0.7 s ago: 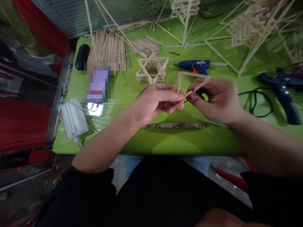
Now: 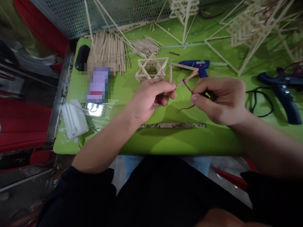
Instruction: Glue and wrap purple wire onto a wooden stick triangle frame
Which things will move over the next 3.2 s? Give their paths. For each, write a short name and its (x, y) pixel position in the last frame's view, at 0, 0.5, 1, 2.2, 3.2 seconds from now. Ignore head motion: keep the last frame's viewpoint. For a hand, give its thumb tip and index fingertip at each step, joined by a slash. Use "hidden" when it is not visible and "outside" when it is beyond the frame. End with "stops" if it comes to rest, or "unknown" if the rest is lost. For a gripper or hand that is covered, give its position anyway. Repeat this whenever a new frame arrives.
wooden stick triangle frame: (180, 74) (181, 77) (183, 87) (177, 71) (182, 71)
purple wire: (188, 88) (187, 91) (186, 96) (187, 84) (187, 84)
left hand: (178, 83)/(172, 91) (176, 87)/(171, 93) (174, 98)/(172, 100) (175, 82)/(172, 89) (177, 82)/(171, 88)
right hand: (186, 99)/(195, 104) (189, 100)/(197, 106) (191, 98)/(196, 105) (185, 91)/(193, 98) (183, 95)/(191, 97)

